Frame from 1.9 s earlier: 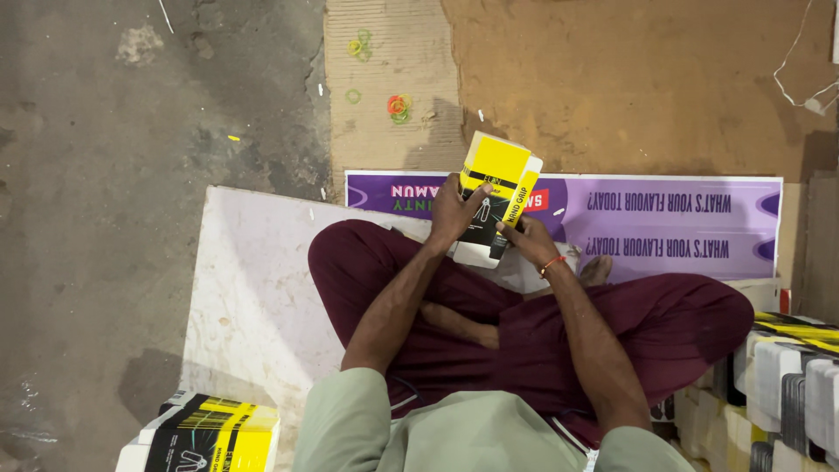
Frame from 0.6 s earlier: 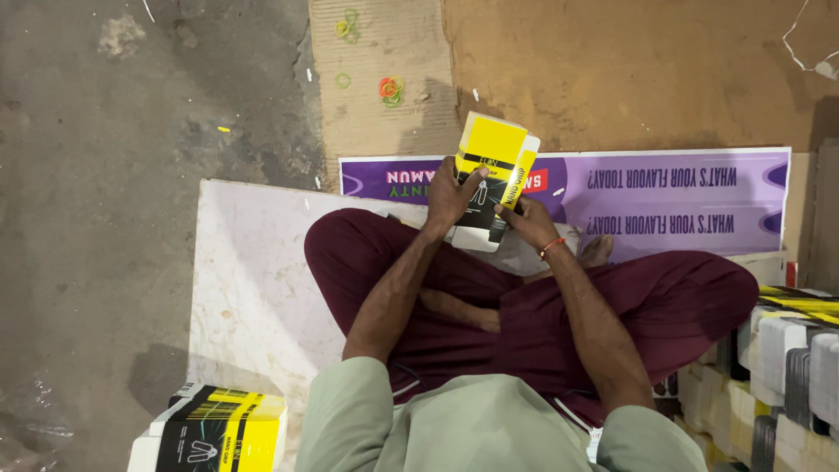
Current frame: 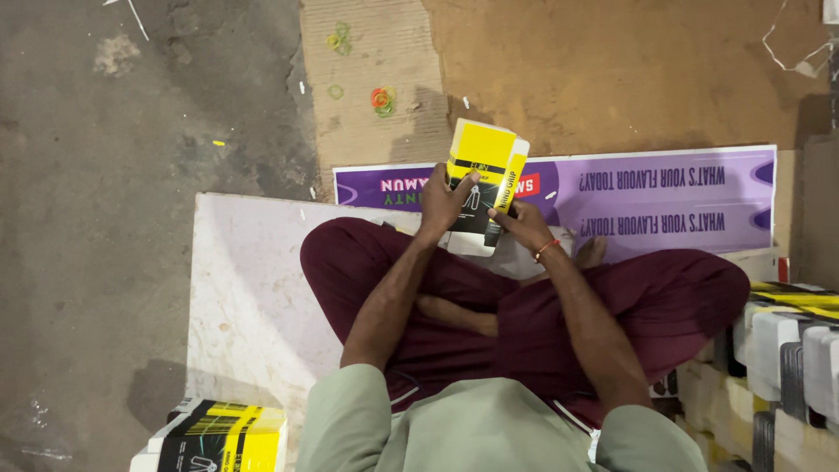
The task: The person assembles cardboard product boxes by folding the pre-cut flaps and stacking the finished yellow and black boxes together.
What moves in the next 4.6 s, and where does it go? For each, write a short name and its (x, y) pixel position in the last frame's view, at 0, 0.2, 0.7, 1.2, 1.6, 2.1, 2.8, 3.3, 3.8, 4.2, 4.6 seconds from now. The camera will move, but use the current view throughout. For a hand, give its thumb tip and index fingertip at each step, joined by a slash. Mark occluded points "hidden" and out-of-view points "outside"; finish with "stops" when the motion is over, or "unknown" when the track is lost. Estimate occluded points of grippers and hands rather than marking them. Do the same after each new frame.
bundle of flat yellow and black boxes: (482, 186) (480, 186) (420, 158) (414, 145) (418, 150) (442, 143) (497, 185) (490, 176) (486, 175) (492, 174) (504, 185)
pile of white-backed flat box blanks: hidden hidden (501, 9) (501, 9) (645, 101) (638, 103) (667, 91) stops
left hand: (476, 174)/(459, 172) (473, 171)/(463, 174) (401, 156)/(400, 154) (392, 144)/(402, 141) (402, 143)/(410, 143) (420, 145)/(423, 141) (469, 175)/(485, 172) (474, 171)/(473, 159) (468, 166)/(469, 159) (464, 165)/(479, 163) (470, 171)/(491, 175)
right hand: (490, 213)/(492, 213) (502, 200)/(498, 197) (589, 185)/(586, 180) (668, 111)/(733, 113) (627, 117)/(684, 120) (537, 168)/(574, 147) (523, 172)/(515, 165) (524, 174)/(515, 167) (556, 166)/(597, 144) (641, 167)/(650, 149) (535, 167)/(523, 162)

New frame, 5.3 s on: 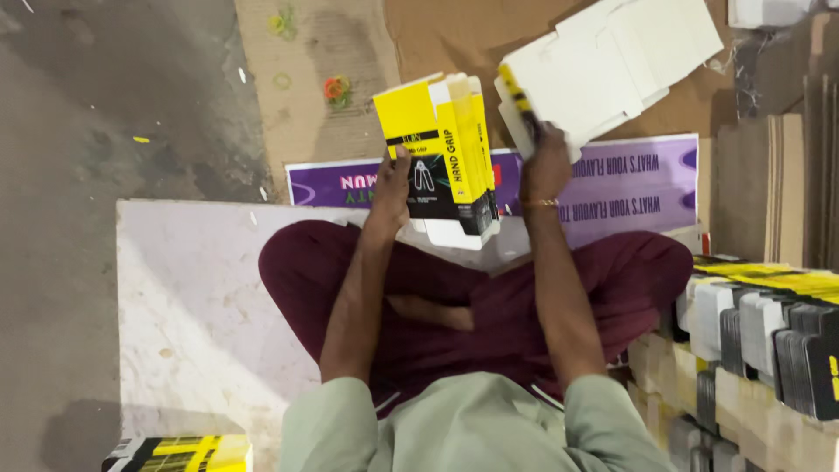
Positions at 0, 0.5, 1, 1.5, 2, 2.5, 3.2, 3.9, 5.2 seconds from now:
bundle of flat yellow and black boxes: (438, 157) (447, 161) (436, 144) (445, 163) (451, 160) (459, 159) (448, 144) (437, 127) (438, 149)
pile of white-backed flat box blanks: (608, 68) (608, 68) (608, 68) (608, 68) (608, 68) (608, 68) (625, 42) (594, 68) (568, 91)
left hand: (401, 144)/(412, 137) (414, 149)/(435, 150) (396, 145)/(410, 134) (408, 150)/(434, 155) (408, 146)/(433, 143) (421, 151)/(447, 160) (404, 136)/(433, 144) (384, 126)/(420, 123) (404, 145)/(420, 140)
right hand: (546, 142)/(549, 125) (479, 140)/(466, 140) (536, 140)/(535, 122) (483, 148)/(476, 136) (529, 140)/(532, 136) (494, 139)/(488, 135) (572, 81)/(636, 86) (513, 124)/(570, 108) (469, 159)/(465, 139)

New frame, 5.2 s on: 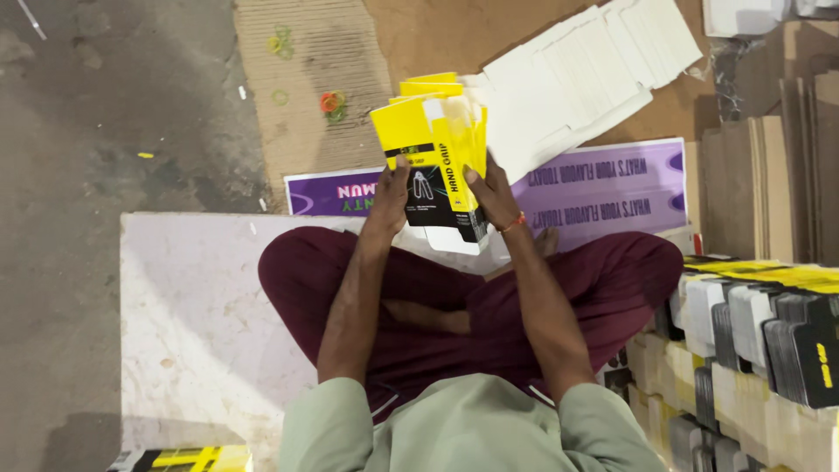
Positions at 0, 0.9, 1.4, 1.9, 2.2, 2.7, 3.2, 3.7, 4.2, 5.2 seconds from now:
bundle of flat yellow and black boxes: (435, 160) (428, 187) (461, 184) (425, 190) (377, 172) (376, 172) (387, 156) (396, 162) (393, 143) (360, 301)
stack of flat yellow and black boxes: hidden hidden hidden hidden hidden hidden hidden hidden (363, 201) (327, 330)
left hand: (402, 157)/(417, 153) (430, 202)/(450, 168) (444, 216)/(421, 170) (426, 212)/(410, 174) (378, 163)/(381, 144) (357, 170)/(362, 144) (340, 185)/(338, 185) (349, 217)/(344, 211) (368, 196)/(377, 183) (318, 338)/(324, 337)
right hand: (466, 168)/(461, 150) (528, 201)/(598, 175) (516, 235)/(615, 185) (428, 224)/(443, 148) (440, 195)/(528, 119) (394, 178)/(393, 159) (377, 165)/(385, 140) (377, 171)/(386, 143) (390, 147)/(401, 132) (379, 262)/(362, 265)

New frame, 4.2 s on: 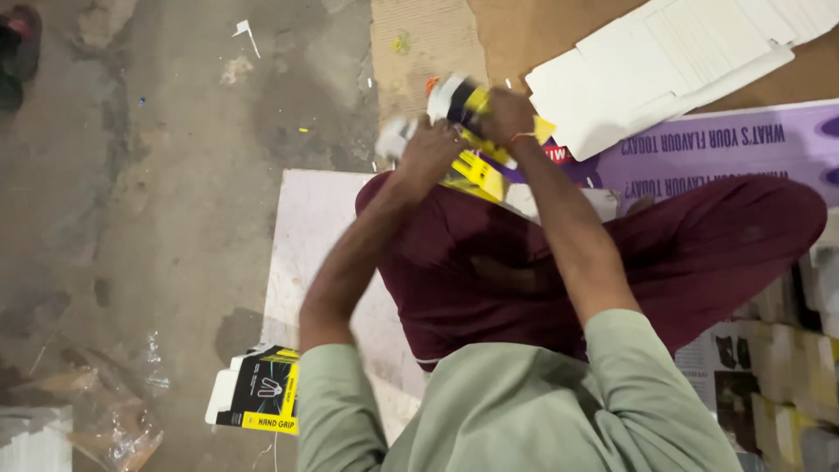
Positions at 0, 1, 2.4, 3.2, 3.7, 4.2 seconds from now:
bundle of flat yellow and black boxes: (485, 115) (423, 239) (463, 138) (456, 125) (408, 137) (448, 120)
stack of flat yellow and black boxes: (443, 160) (394, 260) (461, 115) (455, 103) (406, 125) (451, 106)
left hand: (447, 154)/(458, 145) (385, 263)/(384, 256) (431, 183)/(408, 118) (439, 159)/(417, 107) (416, 155)/(417, 108) (427, 148)/(406, 89)
right hand: (482, 119)/(493, 104) (446, 209)/(434, 214) (467, 178)/(470, 150) (462, 160)/(472, 127) (493, 168)/(528, 89) (457, 159)/(460, 124)

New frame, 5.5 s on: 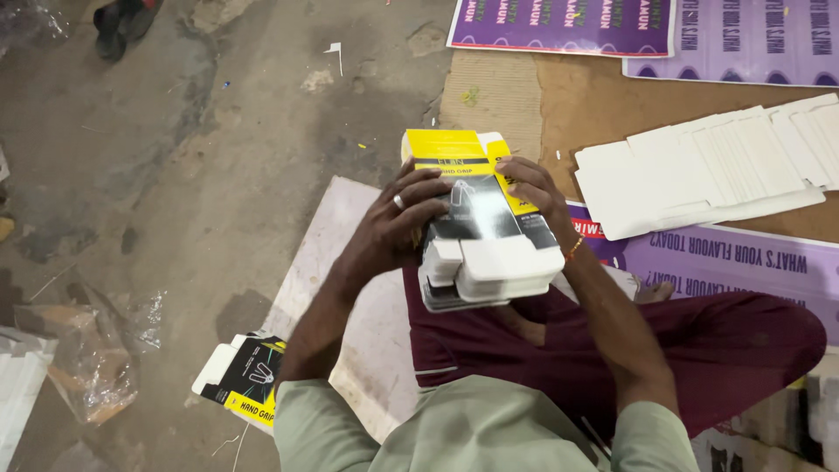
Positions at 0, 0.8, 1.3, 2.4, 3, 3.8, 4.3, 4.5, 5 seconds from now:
bundle of flat yellow and black boxes: (478, 216) (441, 199) (438, 204) hidden (394, 286) (403, 293) (408, 297) stops
stack of flat yellow and black boxes: (469, 236) (441, 199) (438, 204) hidden (394, 286) hidden hidden hidden hidden
small bundle of flat yellow and black boxes: hidden hidden hidden hidden hidden hidden (627, 191) (638, 184) (563, 183)
left hand: (438, 237)/(444, 206) (412, 237)/(416, 222) (411, 222)/(425, 213) (396, 282)/(407, 279) (406, 305)/(409, 302) (414, 311)/(416, 312) (519, 177)/(502, 149) (535, 168)/(531, 160) (547, 168)/(559, 176)
right hand: (498, 215)/(514, 191) (514, 198)/(519, 188) (513, 213)/(516, 203) (546, 202)/(546, 196) (589, 202)/(592, 196) (599, 208)/(604, 203) (599, 215)/(620, 198) (618, 207)/(619, 194) (570, 178)/(577, 178)

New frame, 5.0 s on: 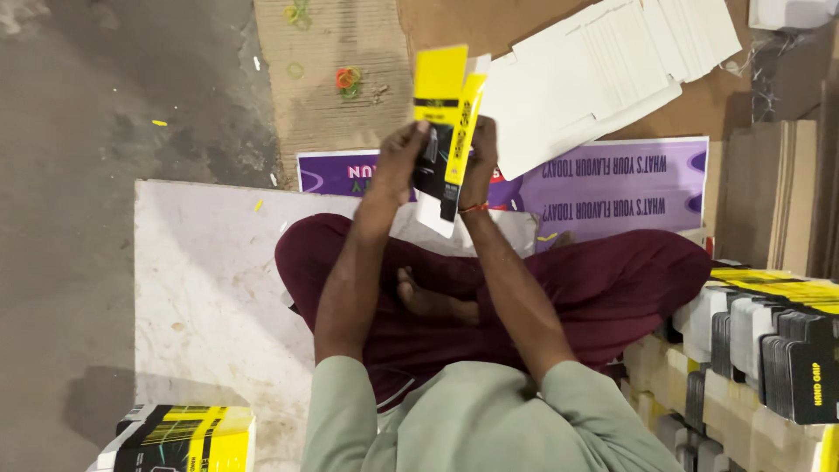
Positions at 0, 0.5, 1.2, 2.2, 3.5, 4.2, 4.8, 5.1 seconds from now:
small bundle of flat yellow and black boxes: (448, 138) (420, 105) (460, 141) (454, 131) (477, 149) (469, 143) (439, 119) (476, 151)
left hand: (427, 123)/(440, 125) (395, 115)/(401, 104) (436, 135)/(445, 131) (423, 137)/(430, 133) (443, 143)/(451, 131) (439, 141)/(446, 122) (415, 122)/(420, 106) (446, 142)/(453, 121)
right hand: (457, 131)/(462, 127) (533, 130)/(542, 112) (464, 120)/(467, 120) (529, 145)/(527, 134) (484, 128)/(488, 122) (485, 133)/(472, 124) (540, 134)/(540, 112) (486, 134)/(475, 113)

